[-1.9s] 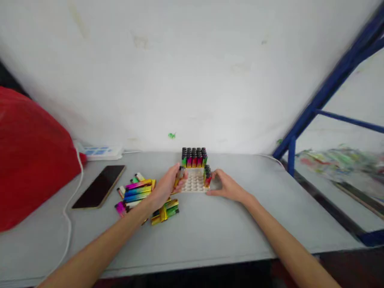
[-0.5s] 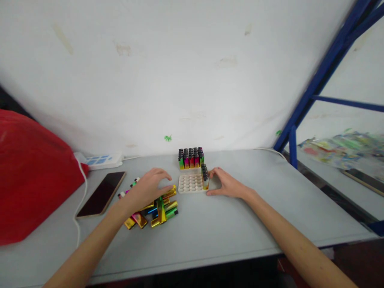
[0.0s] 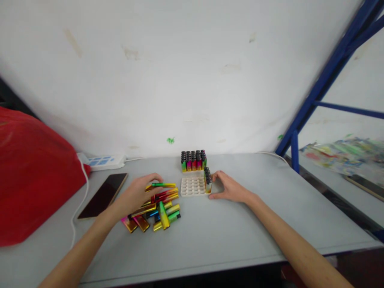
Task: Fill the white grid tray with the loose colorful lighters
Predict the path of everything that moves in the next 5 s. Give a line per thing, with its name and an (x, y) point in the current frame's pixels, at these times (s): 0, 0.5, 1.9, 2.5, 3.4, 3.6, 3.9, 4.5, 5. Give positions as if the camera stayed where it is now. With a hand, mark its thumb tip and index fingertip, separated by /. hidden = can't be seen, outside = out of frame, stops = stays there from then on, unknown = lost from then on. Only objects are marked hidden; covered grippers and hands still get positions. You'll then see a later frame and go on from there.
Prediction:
green and gold lighter: (163, 186) (180, 173) (200, 176) stops
red and gold lighter: (166, 194) hidden hidden hidden (168, 190) (169, 181) (174, 169) (182, 180) (183, 180)
left hand: (166, 188)/(163, 185) (188, 167)/(186, 169) (202, 174)/(202, 173) (203, 177)/(203, 175) (169, 193)/(170, 189) (171, 183)/(169, 175) (178, 160)/(178, 160) (185, 169)/(184, 183) (187, 168)/(188, 178)

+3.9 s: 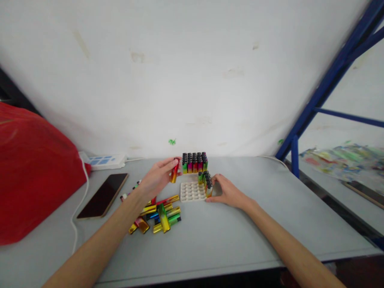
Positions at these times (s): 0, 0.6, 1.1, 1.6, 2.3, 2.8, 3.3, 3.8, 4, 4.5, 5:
red and gold lighter: (175, 170) (183, 181) (184, 181) (202, 181) stops
silver and gold lighter: (142, 185) (142, 185) (142, 185) (142, 185) (142, 185) (142, 185) (142, 178) (159, 159) (169, 160) (182, 180) (186, 179)
left hand: (179, 161)/(179, 161) (186, 170)/(184, 185) (188, 170)/(189, 180) (203, 180)/(204, 177) (200, 182)/(204, 165) (136, 182)/(138, 174) (149, 179)/(145, 175) (157, 153)/(155, 154) (170, 146)/(167, 150) (188, 168)/(184, 183) (191, 167)/(191, 178)

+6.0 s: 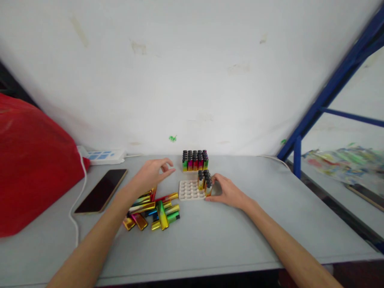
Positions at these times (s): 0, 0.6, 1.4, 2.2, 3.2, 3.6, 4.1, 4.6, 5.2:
magenta and gold lighter: (149, 175) (152, 168) (176, 176) (197, 180) (202, 184) stops
blue and gold lighter: (137, 194) (137, 194) (137, 194) (137, 194) (138, 194) (138, 194) (149, 174) (181, 179) (183, 187)
left hand: (182, 172)/(181, 167) (157, 172)/(153, 169) (179, 166)/(179, 178) (201, 183)/(201, 178) (162, 176)/(155, 178) (148, 193)/(144, 193) (161, 173)/(155, 174) (190, 179)/(185, 178) (193, 178)/(191, 182)

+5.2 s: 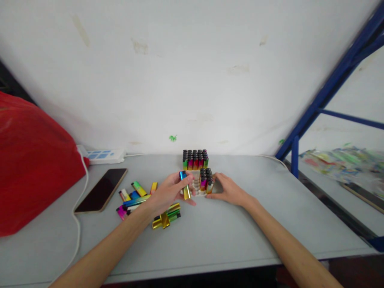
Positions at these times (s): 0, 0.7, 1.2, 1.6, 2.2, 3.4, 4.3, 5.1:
blue and gold lighter: (185, 185) (183, 187) (187, 181) (198, 182) (200, 186) (204, 186) (206, 188) (206, 188)
green and gold lighter: (165, 220) (165, 220) (165, 220) (165, 220) (165, 220) hidden (165, 217) (163, 177)
left hand: (196, 176)/(193, 180) (194, 176)/(184, 187) (197, 180)/(190, 184) (203, 184)/(203, 185) (201, 187)/(204, 181) (203, 189)/(207, 171) (163, 214)/(168, 193) (175, 174)/(168, 165)

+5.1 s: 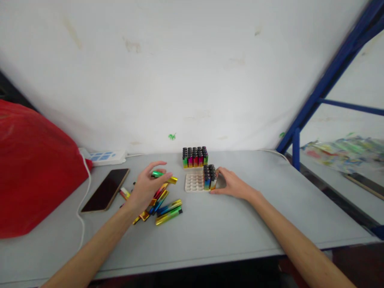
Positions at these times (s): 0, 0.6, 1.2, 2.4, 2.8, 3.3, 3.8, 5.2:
green and gold lighter: (162, 176) (184, 176) (184, 177) (197, 175) stops
green and gold lighter: (169, 215) (169, 215) (169, 215) (169, 215) (169, 215) (171, 201) (179, 184) (179, 181)
left hand: (174, 173)/(168, 164) (193, 166)/(191, 162) (188, 169)/(183, 183) (198, 174)/(201, 172) (181, 190)/(180, 182) (166, 206)/(170, 202) (177, 188)/(176, 186) (183, 168)/(185, 178)

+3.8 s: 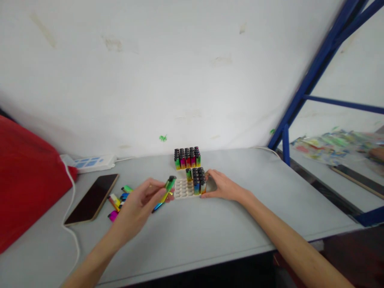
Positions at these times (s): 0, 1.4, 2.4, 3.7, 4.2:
green and gold lighter: (169, 188) (170, 184) (189, 178) stops
blue and gold lighter: (162, 203) hidden hidden (162, 176) (163, 184)
left hand: (168, 191)/(167, 190) (174, 170)/(177, 180) (185, 180)/(184, 172) (170, 180)/(167, 173) (174, 172)/(173, 183)

